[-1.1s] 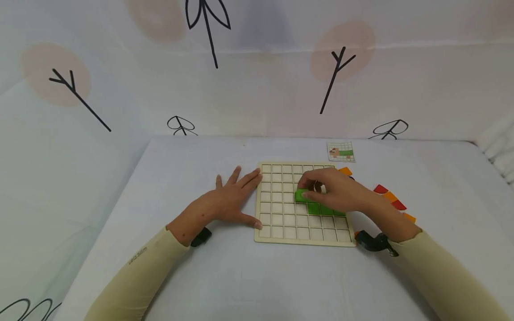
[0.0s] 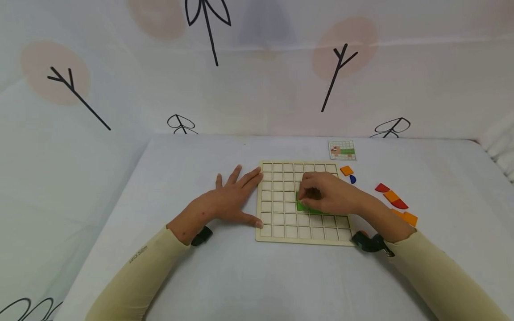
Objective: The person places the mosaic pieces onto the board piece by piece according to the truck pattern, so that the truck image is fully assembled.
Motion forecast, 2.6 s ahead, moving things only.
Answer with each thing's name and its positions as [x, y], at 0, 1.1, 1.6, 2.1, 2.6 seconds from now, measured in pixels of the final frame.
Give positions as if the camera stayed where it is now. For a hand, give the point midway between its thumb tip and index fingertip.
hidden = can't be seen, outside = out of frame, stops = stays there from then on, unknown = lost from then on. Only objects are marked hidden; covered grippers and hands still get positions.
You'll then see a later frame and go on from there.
right hand: [308, 205] [340, 174] [353, 166] [355, 172] [352, 168]

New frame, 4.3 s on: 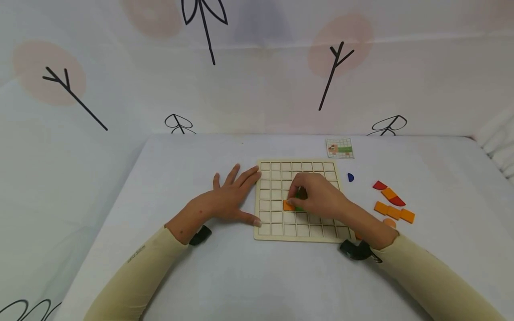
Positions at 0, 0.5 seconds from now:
right hand: [296, 202] [307, 198]

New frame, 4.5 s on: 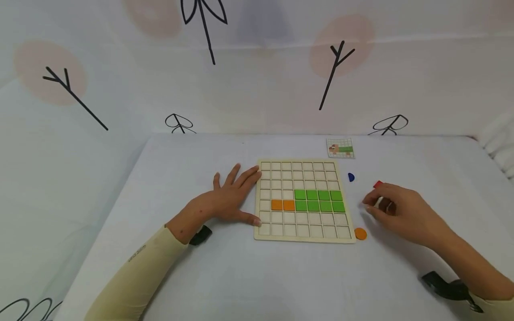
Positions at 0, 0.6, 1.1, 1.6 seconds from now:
orange square tile: [394, 212] [393, 211] [386, 204] [323, 194]
right hand: [375, 209] [400, 214] [388, 206] [330, 195]

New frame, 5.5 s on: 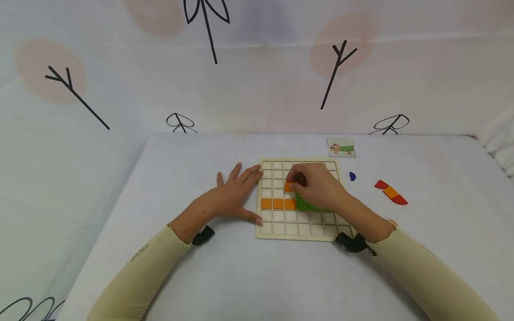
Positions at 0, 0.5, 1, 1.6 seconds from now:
right hand: [297, 186] [298, 191] [348, 182] [400, 191]

